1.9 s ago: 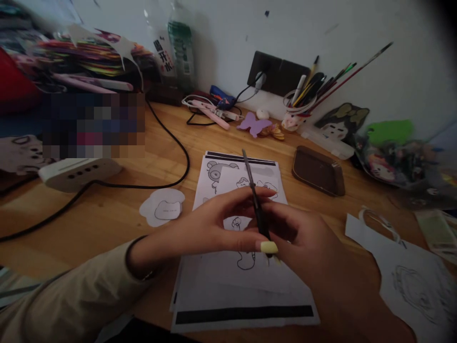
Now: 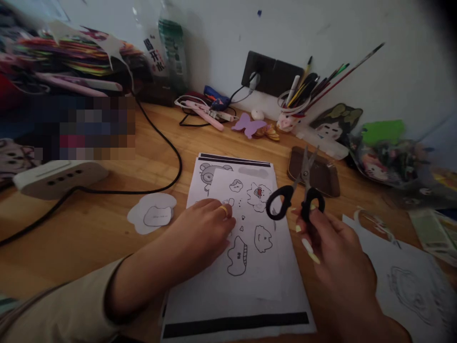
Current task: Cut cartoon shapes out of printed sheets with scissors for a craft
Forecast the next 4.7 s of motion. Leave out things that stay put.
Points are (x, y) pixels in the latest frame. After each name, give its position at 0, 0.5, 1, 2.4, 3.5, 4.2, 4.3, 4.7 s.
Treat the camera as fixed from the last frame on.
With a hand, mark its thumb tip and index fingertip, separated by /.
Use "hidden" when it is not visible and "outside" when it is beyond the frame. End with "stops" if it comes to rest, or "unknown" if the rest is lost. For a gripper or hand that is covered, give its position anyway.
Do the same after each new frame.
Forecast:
black-handled scissors: (301, 185) (303, 186) (305, 187) (284, 190) hidden (282, 187) stops
small white paper cutout: hidden hidden (260, 230) (247, 233) (254, 204) stops
left hand: (230, 235)/(231, 230) (231, 228)/(224, 238) (256, 230)/(262, 247) (259, 243)/(241, 237) (223, 185)/(266, 193) (221, 186)/(263, 197) stops

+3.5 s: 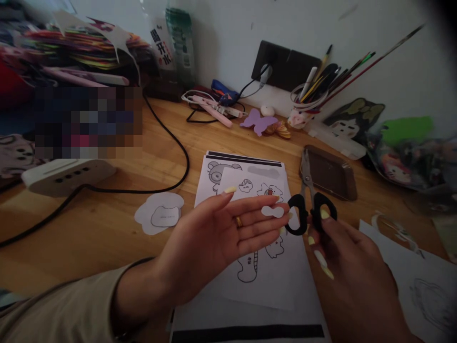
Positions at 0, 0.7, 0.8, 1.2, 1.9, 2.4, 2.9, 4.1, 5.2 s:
black-handled scissors: hidden (309, 194) (309, 195) (308, 195) (306, 195) (305, 195) (291, 217) (277, 243) (338, 210)
small white paper cutout: (272, 212) (274, 215) (274, 215) (273, 215) (264, 214) (264, 219) (267, 216) (270, 225) (269, 227)
left hand: (237, 189)/(285, 199) (235, 190)/(281, 203) (235, 190)/(281, 203) (235, 190)/(280, 203) (269, 226)/(275, 200) (263, 216)/(273, 205) (267, 216)/(277, 211) (253, 220)/(271, 198) (267, 226)/(274, 223)

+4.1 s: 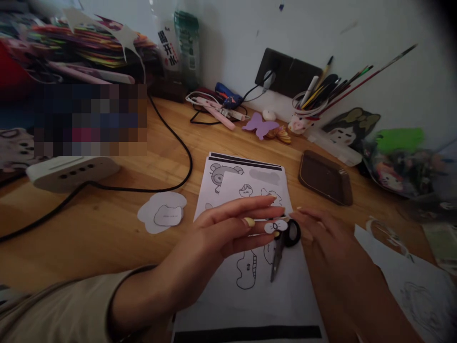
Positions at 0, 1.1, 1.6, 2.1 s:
black-handled scissors: (281, 243) (339, 214) (315, 228) (329, 229)
small white paper cutout: (275, 226) (273, 228) (269, 236) (280, 246)
left hand: (258, 221)/(276, 201) (271, 227)/(278, 224) (268, 225)/(264, 213) (281, 250)/(276, 255)
right hand: (312, 235)/(291, 216) (297, 227)/(299, 229) (273, 237)/(277, 239) (282, 241)/(288, 244)

